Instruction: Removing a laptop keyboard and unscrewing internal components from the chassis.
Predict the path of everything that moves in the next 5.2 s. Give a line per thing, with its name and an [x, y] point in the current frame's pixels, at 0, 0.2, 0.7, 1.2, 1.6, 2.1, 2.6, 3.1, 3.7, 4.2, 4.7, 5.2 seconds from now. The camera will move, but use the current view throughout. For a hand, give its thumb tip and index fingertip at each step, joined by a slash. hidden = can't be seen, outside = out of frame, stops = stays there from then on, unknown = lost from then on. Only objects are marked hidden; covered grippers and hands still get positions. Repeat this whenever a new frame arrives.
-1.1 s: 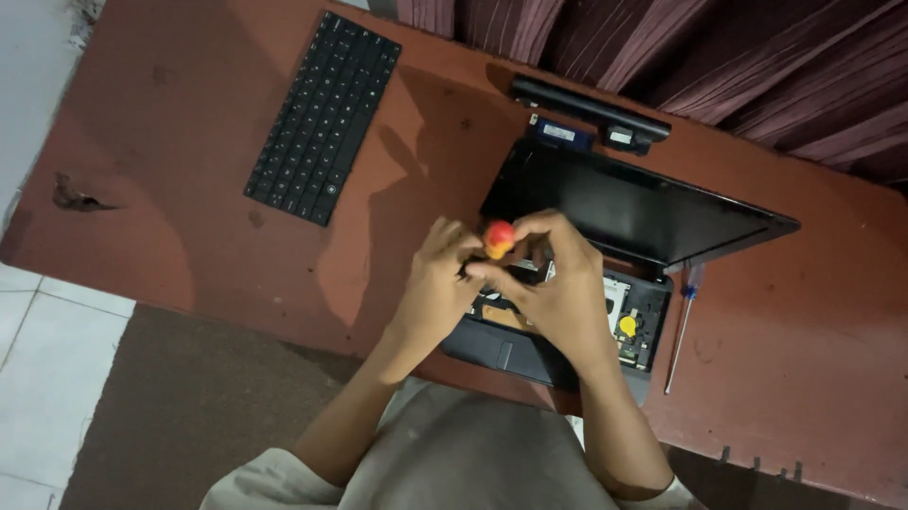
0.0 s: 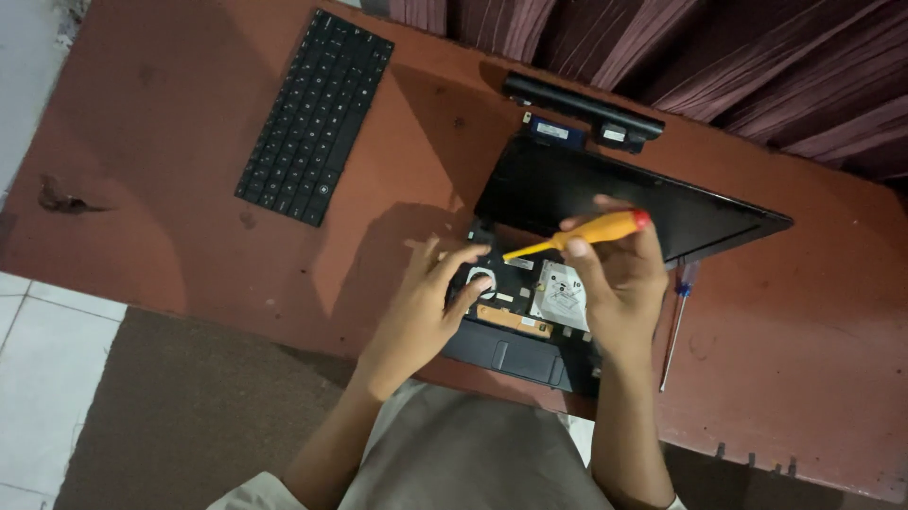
yellow screwdriver with red cap: [582, 235] [593, 243] [588, 244] [603, 265] [594, 267] [588, 270] [586, 270] [598, 268] [688, 343] [745, 349] [728, 363] [728, 363]
black laptop palm rest cover with touchpad: [522, 356] [522, 356] [522, 356] [522, 356] [522, 356] [522, 356] [522, 356] [522, 356] [522, 356] [522, 356] [522, 356] [541, 370]
left hand: [487, 285]/[485, 253] [493, 272]/[501, 267] [494, 272]/[496, 267] [434, 164]/[439, 161] [427, 138]/[439, 130] [425, 135]/[441, 139] [427, 136]/[445, 135] [416, 141]/[430, 133] [434, 138]/[434, 141] [446, 189]/[454, 167] [503, 382]/[503, 331] [501, 383]/[495, 329]
right hand: [568, 239]/[594, 202] [589, 246]/[614, 210] [583, 249]/[608, 214] [604, 268]/[626, 236] [594, 270]/[612, 239] [586, 276]/[599, 245] [584, 278]/[598, 245] [597, 276]/[610, 248] [690, 343]/[713, 318] [737, 346]/[759, 334] [594, 417]/[619, 354] [578, 409]/[598, 358]

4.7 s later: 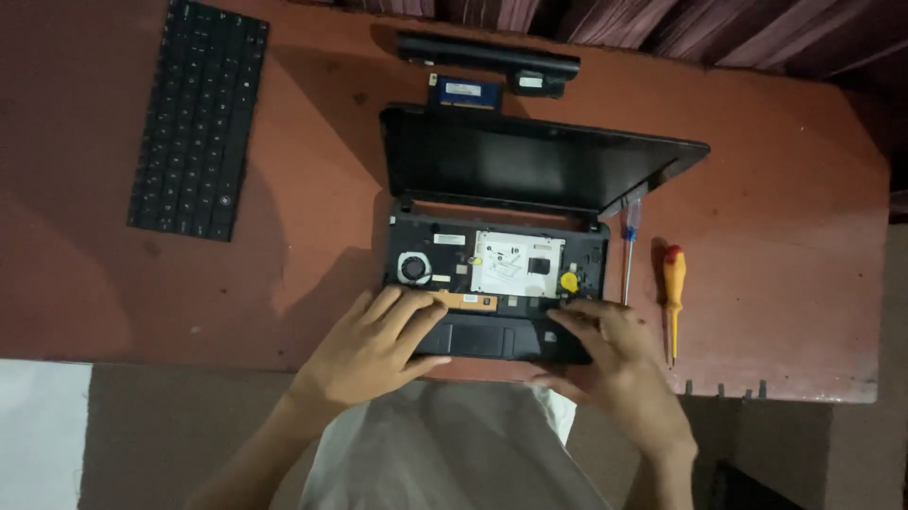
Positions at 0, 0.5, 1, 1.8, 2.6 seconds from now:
left hand: [448, 360]/[438, 309] [447, 361]/[432, 307] [447, 364]/[436, 307] [456, 367]/[428, 303] [420, 317]/[441, 304]
right hand: [544, 379]/[559, 311] [532, 371]/[543, 317] [538, 373]/[544, 325] [531, 368]/[540, 314] [577, 334]/[581, 318]

